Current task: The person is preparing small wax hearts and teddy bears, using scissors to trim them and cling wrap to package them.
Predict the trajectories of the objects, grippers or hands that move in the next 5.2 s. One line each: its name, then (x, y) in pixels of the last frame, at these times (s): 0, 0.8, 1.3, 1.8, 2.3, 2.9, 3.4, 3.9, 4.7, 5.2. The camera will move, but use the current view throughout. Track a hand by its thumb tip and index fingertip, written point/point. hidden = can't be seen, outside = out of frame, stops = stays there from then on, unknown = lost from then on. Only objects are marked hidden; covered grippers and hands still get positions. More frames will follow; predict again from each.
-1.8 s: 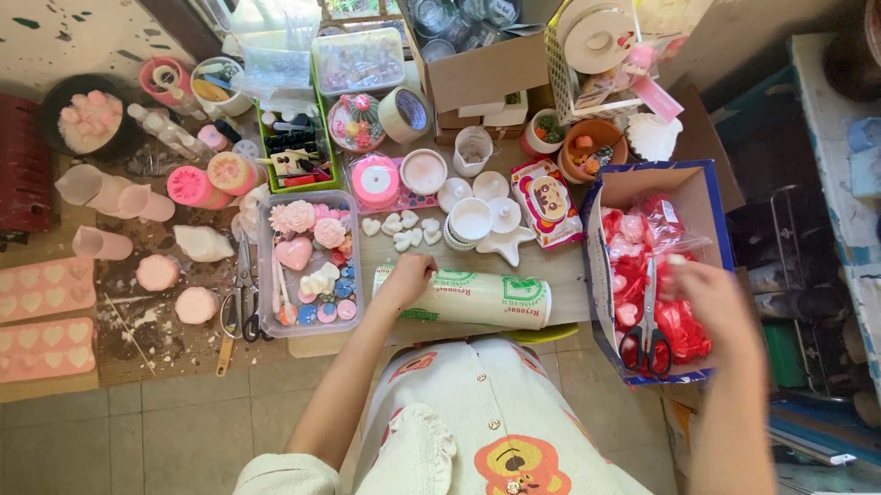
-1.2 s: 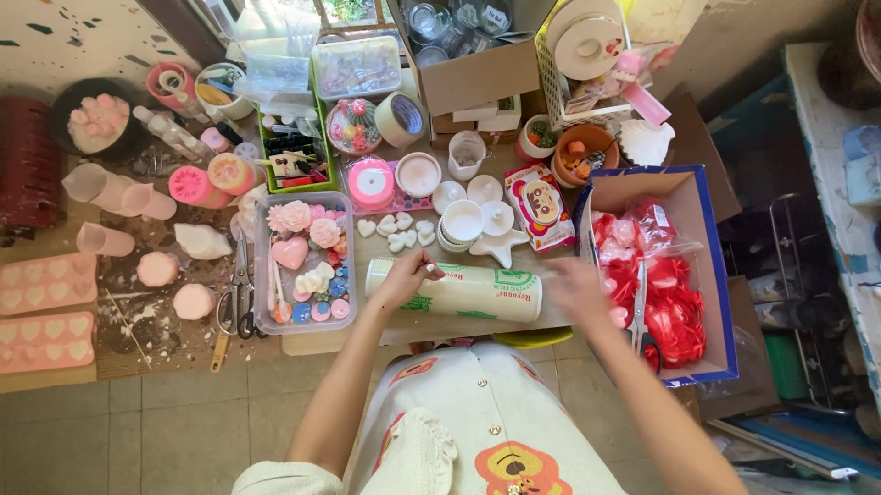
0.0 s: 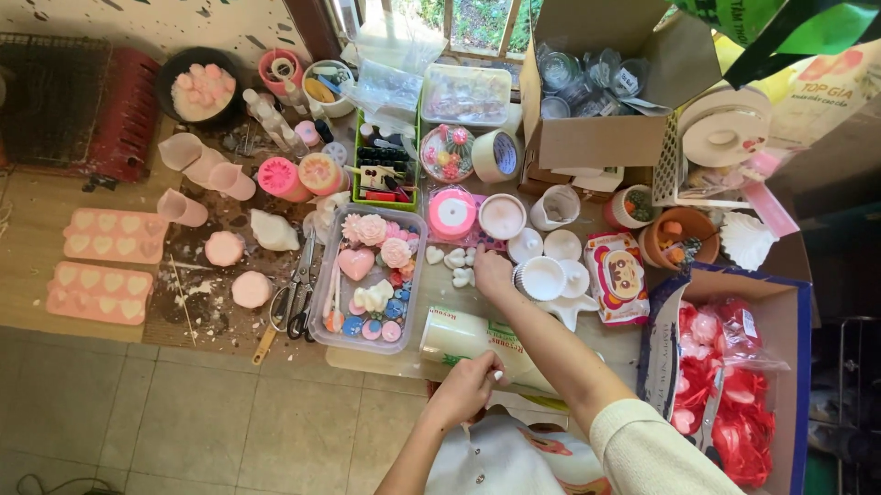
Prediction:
large black-handled scissors: (706, 424) (706, 424) (706, 424) (706, 424) (706, 424) (706, 424) (706, 424) (706, 424) (679, 425) (751, 463)
small white wax heart: (490, 268) (476, 255) (504, 325) (506, 333) (506, 332) (505, 334) (504, 337) (512, 338) hidden hidden
left hand: (495, 373)/(496, 371) (491, 366)/(498, 365) (501, 344)/(502, 341) (502, 329)/(501, 330) (502, 316)/(500, 319) (499, 314)/(496, 312) (495, 323)/(496, 317) (512, 345)/(514, 327) unknown
right hand: (482, 265)/(485, 249) (478, 274)/(478, 277) (508, 328)/(502, 326) (508, 340)/(502, 334) (513, 341)/(502, 333) (509, 352)/(505, 338) (507, 355)/(501, 332) (511, 349)/(512, 341) (686, 453)/(718, 454) outside

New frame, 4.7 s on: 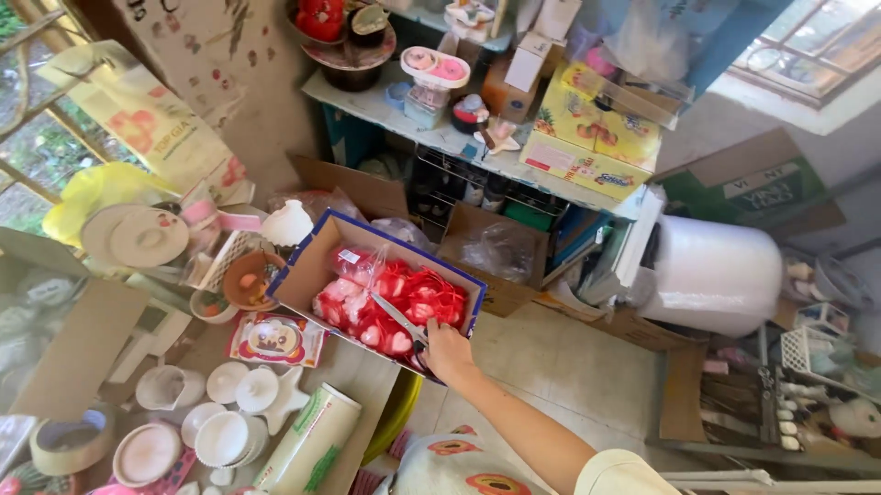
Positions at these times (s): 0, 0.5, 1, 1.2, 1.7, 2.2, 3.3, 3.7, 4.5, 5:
large black-handled scissors: (417, 334) (437, 313) (354, 432) (357, 469) (321, 486) (312, 465) outside (392, 340) (229, 443) (229, 443)
small white wax heart: hidden hidden hidden (268, 480) (262, 476) (265, 473) (242, 461) (195, 441) (279, 416) (299, 446)
right hand: (426, 350)/(433, 325) (440, 336)/(455, 313) (369, 436)/(366, 461) (363, 451)/(368, 494) (350, 462)/outside (338, 464)/(343, 472) (335, 470)/(304, 459) (417, 341)/(426, 322) (295, 405)/(297, 399) (290, 439)/(278, 397)

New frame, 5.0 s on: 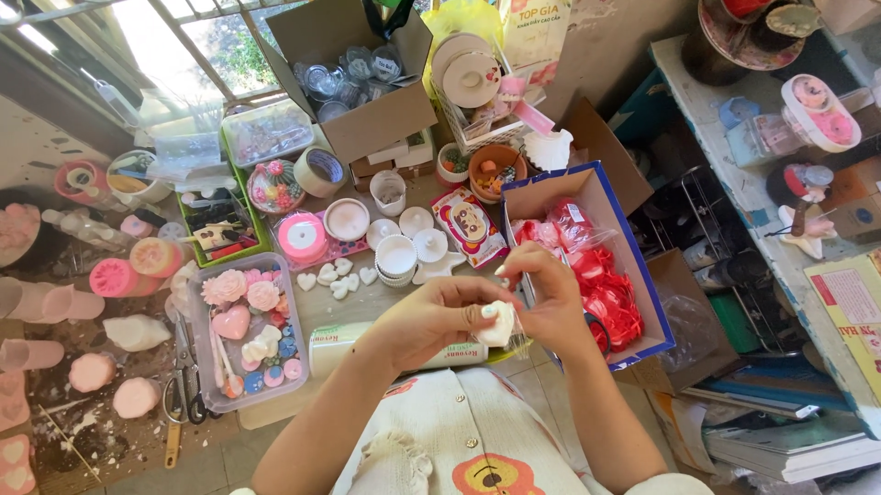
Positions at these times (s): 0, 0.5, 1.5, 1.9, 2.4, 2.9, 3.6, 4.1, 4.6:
small white wax heart: (497, 322) (488, 295) (491, 320) (498, 329) (500, 337) (503, 331) (503, 321) (502, 268) (490, 279)
left hand: (490, 310)/(510, 300) (479, 286)/(490, 283) (482, 324)/(491, 304) (498, 341)/(498, 276) (496, 345)/(492, 322) (498, 342)/(493, 299) (502, 341)/(513, 267) (493, 278)/(441, 202) (492, 288)/(458, 214)
right hand: (491, 312)/(506, 275) (528, 313)/(517, 301) (519, 321)/(506, 307) (515, 352)/(527, 327) (522, 330)/(524, 327) (511, 315)/(506, 313) (508, 337)/(513, 320) (505, 275)/(519, 241) (514, 251)/(514, 248)

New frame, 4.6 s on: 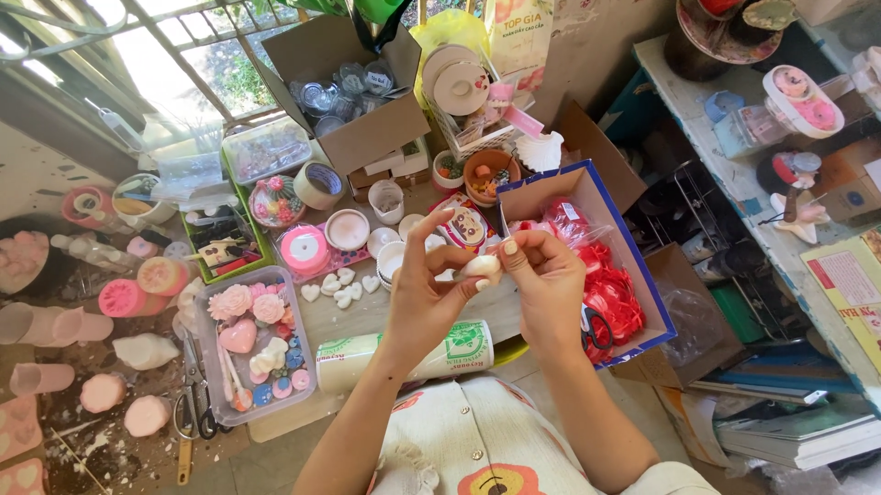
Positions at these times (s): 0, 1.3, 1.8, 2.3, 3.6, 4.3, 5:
cling wrap roll with green print: (405, 357) (405, 357) (397, 350) (396, 338) (386, 334) (387, 341) (394, 346)
small white wax heart: (482, 269) (304, 328) (302, 338) (299, 346) stops
left hand: (486, 281)/(448, 212) (305, 332)/(291, 327) (362, 342)/(354, 332) (423, 350)/(420, 337) (421, 349)/(420, 347) (422, 354)/(422, 349) (415, 358)/(415, 355)
right hand: (505, 246)/(505, 243) (495, 303)/(500, 297) (490, 332)/(497, 323) (481, 311)/(488, 305) (447, 342)/(441, 340) (459, 338)/(452, 337) (490, 347)/(484, 346)

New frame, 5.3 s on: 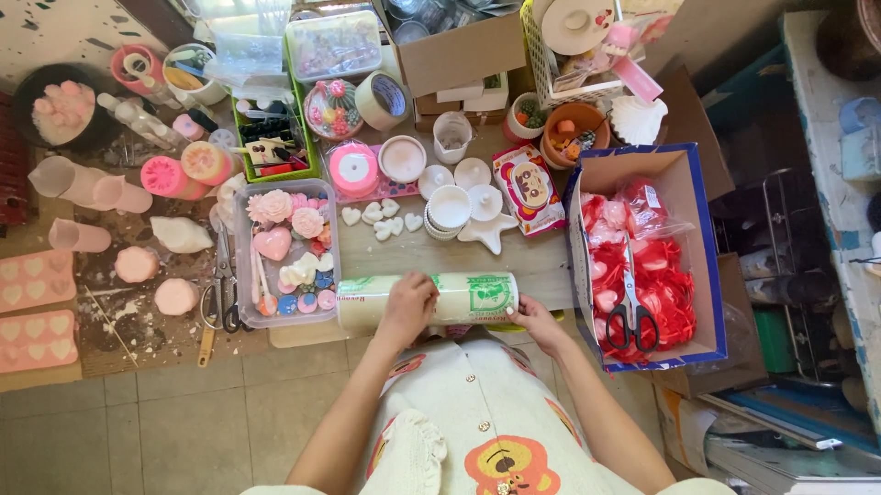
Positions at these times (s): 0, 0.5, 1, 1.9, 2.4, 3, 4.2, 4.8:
small white wax heart: (381, 230) (381, 230) (381, 230) (381, 230) (373, 237) (367, 253) (496, 260) (490, 276)
left hand: (437, 302)/(435, 299) (461, 316)/(447, 269) (458, 282)/(441, 257) (490, 286)/(483, 268) (499, 304)/(496, 296) (499, 294)/(496, 288) (491, 257)/(494, 249) (491, 256)/(495, 249)
right hand: (504, 311)/(498, 299) (500, 273)/(497, 262) (497, 260)/(499, 257) (402, 253)/(403, 241) (376, 236)/(379, 224) (370, 255)/(367, 245) (492, 263)/(484, 258) (507, 280)/(490, 272)

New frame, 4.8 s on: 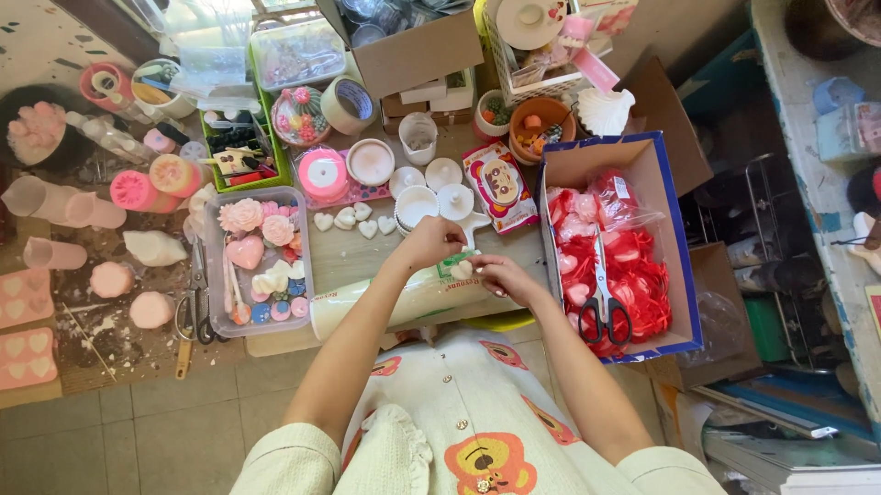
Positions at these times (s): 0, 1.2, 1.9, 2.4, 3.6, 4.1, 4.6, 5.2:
large black-handled scissors: (602, 289) (602, 289) (602, 289) (604, 290) (537, 301) (516, 317) (527, 318) (476, 299)
small white wax heart: (463, 269) (466, 263) (470, 268) (469, 264) (466, 262) (464, 257) (449, 225) (460, 213)
left hand: (459, 249)/(463, 241) (461, 282)/(459, 259) (465, 271)/(472, 259) (467, 264)/(470, 256) (464, 265)/(470, 257) (461, 260)/(468, 251) (449, 225)/(452, 213) (457, 222)/(460, 210)
right hand: (479, 273)/(463, 266) (470, 268)/(465, 259) (470, 275)/(463, 264) (599, 324)/(616, 319) (559, 325)/(571, 307) (535, 345)/(552, 329) (527, 341)/(542, 331) (488, 330)/(501, 324)

